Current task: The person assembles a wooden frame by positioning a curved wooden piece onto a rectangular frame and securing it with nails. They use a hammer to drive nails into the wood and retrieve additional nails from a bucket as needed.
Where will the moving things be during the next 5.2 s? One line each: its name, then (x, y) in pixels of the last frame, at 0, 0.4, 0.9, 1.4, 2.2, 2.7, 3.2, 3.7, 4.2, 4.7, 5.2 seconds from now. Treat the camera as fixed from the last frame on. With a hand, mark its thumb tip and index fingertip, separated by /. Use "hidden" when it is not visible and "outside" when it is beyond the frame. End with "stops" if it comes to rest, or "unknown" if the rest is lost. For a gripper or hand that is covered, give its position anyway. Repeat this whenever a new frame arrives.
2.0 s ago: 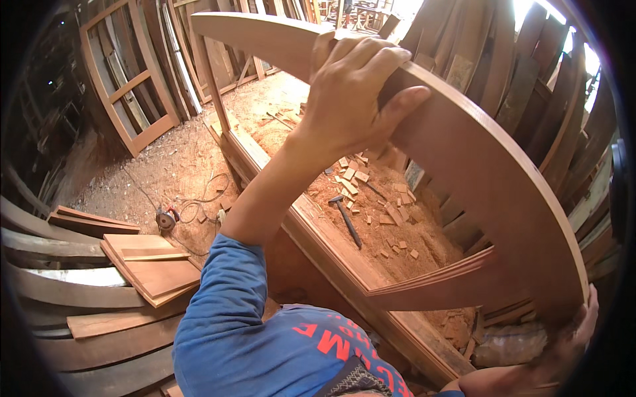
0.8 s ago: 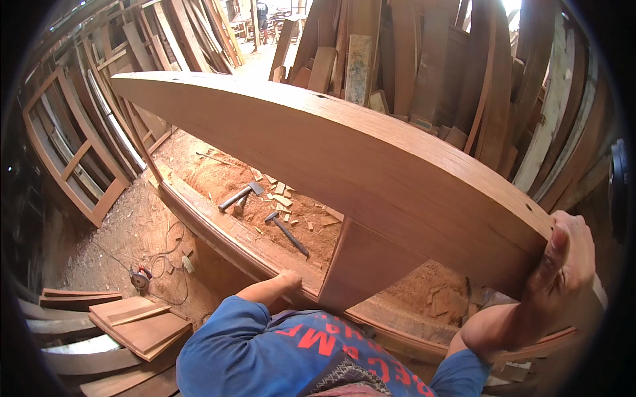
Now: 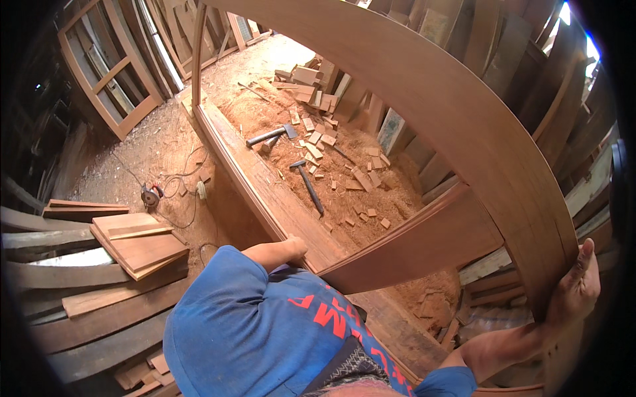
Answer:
wooden door frame: (412, 243) (426, 252) (402, 253) (360, 268) (344, 282) (344, 282) (347, 277) (340, 282) (335, 278) (338, 281) (340, 283)
small hammer with long dark handle: (309, 187) (309, 187) (309, 187) (309, 187) (309, 187) (305, 182) (309, 187) (364, 291) (391, 341) stops
left hand: (299, 262)/(296, 254) (302, 275)/(305, 270) (285, 296)/(288, 292) (261, 310)/(266, 304) (245, 319)/(249, 317) (252, 319)/(253, 316) (263, 317)/(273, 312) (267, 309)/(271, 304) (267, 322)/(276, 313) (308, 351)/(318, 352) (359, 386)/(368, 387)
right hand: (591, 243)/(577, 249) (579, 230)/(570, 236) (522, 202)/(521, 207) (454, 207)/(455, 216) (426, 228)/(430, 231) (311, 206)/(318, 200) (316, 211)/(323, 219) (346, 307)/(347, 310) (366, 340)/(370, 343) outside (254, 384)/(253, 382)

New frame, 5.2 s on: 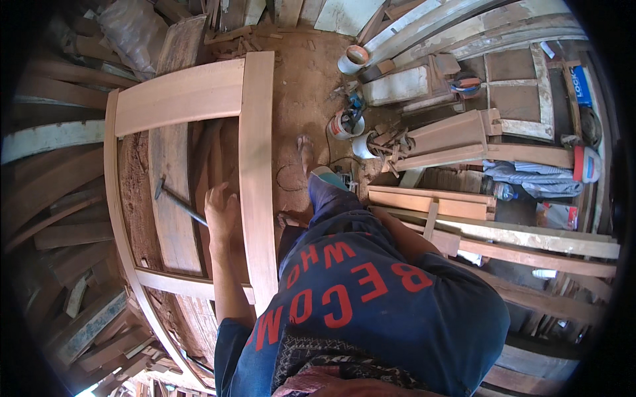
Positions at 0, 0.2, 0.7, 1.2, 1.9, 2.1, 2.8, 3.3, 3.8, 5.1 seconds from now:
white and orange nail bucket: (354, 59) (354, 59) (354, 59) (354, 54) outside (178, 27) (148, 160) (148, 160) stops
left hand: (231, 197)/(225, 185) (221, 134)/(216, 122) (188, 79)/(176, 79) (205, 79)/(186, 71) (233, 17)/(211, 38) (199, 57)/(183, 74) (170, 171)/(165, 181) (172, 166)/(165, 181) (182, 164)/(173, 179) (181, 163)/(173, 178)
right hand: (363, 215)/(363, 214) (363, 167)/(364, 169) (348, 79)/(344, 86) (359, 66)/(362, 69) outside (216, 19)/(216, 19) (164, 133)/(159, 126) (179, 152)/(170, 164) (189, 147)/(193, 147) (190, 131)/(195, 133)

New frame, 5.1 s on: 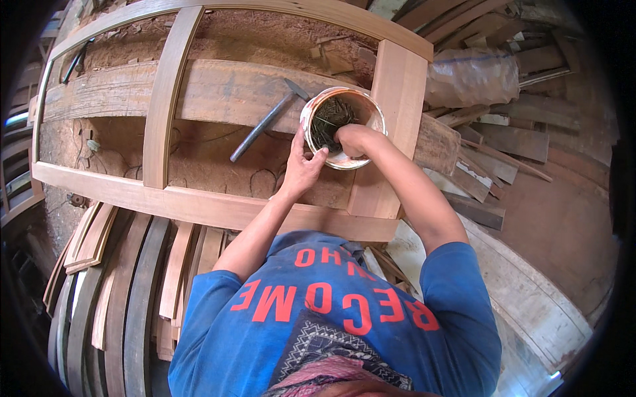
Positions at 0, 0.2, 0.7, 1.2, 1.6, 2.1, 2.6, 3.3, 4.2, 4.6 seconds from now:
white and orange nail bucket: (343, 127) (343, 128) (344, 128) (343, 126) (346, 126) (344, 121) (346, 119) (353, 116) stops
left hand: (323, 149)/(308, 124) (324, 149)/(307, 124) (323, 149)/(306, 123) (324, 147)/(306, 121) (334, 147)/(310, 123) (335, 139)/(311, 113) (330, 138)/(309, 113) (312, 96)/(311, 88) (336, 86)/(359, 78) (334, 87)/(357, 80)
right hand: (351, 148)/(346, 148) (346, 125)/(335, 111) (341, 120)/(335, 112) (335, 113)/(335, 114) (328, 115)/(327, 111) (323, 113)/(324, 108) (323, 110)/(326, 104) (356, 103)/(354, 99) (371, 103)/(368, 92) (369, 94)/(368, 83)

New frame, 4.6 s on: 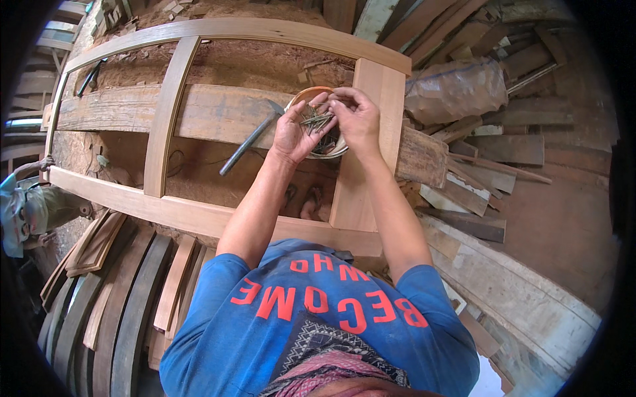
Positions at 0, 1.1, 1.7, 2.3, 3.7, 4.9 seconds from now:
left hand: (303, 101)/(325, 93) (305, 106)/(326, 100) (295, 101)/(322, 97) (289, 101)/(319, 94) (285, 99)/(320, 93) (279, 102)/(319, 95)
right hand: (333, 104)/(332, 94) (323, 110)/(321, 102) (324, 104)/(320, 104) (325, 116)/(328, 119) (345, 115)/(341, 112) (308, 127)/(314, 123)

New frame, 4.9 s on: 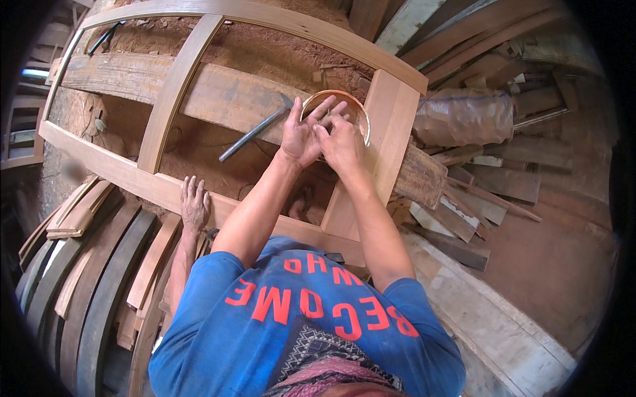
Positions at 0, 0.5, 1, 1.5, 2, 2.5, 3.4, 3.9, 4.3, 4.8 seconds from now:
small hammer with long dark handle: (252, 132) (252, 132) (252, 132) (252, 132) (252, 132) (252, 132) (252, 132) (252, 132) (260, 125) (263, 123)
white and orange nail bucket: (334, 124) (334, 124) (334, 124) (334, 124) (334, 124) (331, 126) (317, 142) (318, 131) (320, 131) (366, 157)
small bunch of thin nails: hidden (363, 133) (368, 138) (372, 154) (375, 165) (379, 172) stops
left hand: (295, 98)/(335, 98) (292, 94)/(334, 96) (313, 95)/(327, 102) (279, 121)/(285, 113) (272, 139)/(272, 131) (306, 135)/(301, 123) (297, 162)/(289, 132) (268, 140)/(263, 128) (244, 152)/(237, 135) (246, 138)/(242, 119)
right hand: (318, 129)/(325, 126) (367, 123)/(363, 123) (389, 128)/(365, 124) (375, 160)/(373, 157) (376, 170)/(375, 159) (385, 179)/(387, 168) (367, 173)/(364, 168) (337, 167)/(349, 161) (332, 154)/(329, 158) (374, 198)/(368, 189)

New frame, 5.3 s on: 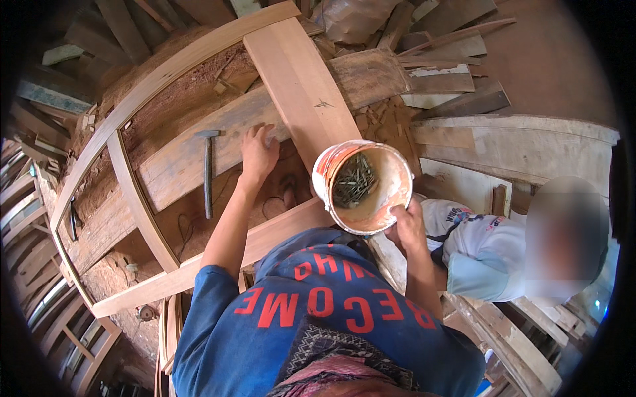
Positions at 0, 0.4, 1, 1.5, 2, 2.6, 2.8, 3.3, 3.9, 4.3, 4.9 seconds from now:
white and orange nail bucket: (363, 187) (348, 195) (361, 196) (369, 184) (363, 158) (353, 154) (353, 153) (354, 153) (354, 151) (354, 152) (353, 157)
single thin nail: hidden hidden hidden (299, 92) (283, 113) (277, 121) (280, 123) (278, 128) (270, 125) (270, 129) (266, 144)
left hand: (273, 139)/(270, 125) (304, 114)/(307, 107) (325, 106)/(326, 105) (308, 90)/(308, 88) (284, 114)/(284, 102) (275, 123)/(274, 111) (277, 125)/(277, 116) (275, 127)/(272, 123) (262, 126)/(263, 121) (267, 130)/(262, 121) (265, 144)/(263, 137)
right hand: (393, 206)/(387, 198) (375, 217)/(372, 205) (385, 220)/(384, 204) (390, 209)/(389, 199) (386, 181)/(382, 176) (379, 172)/(371, 170) (379, 172)/(372, 171) (380, 172)/(373, 169) (381, 171)/(375, 166) stops

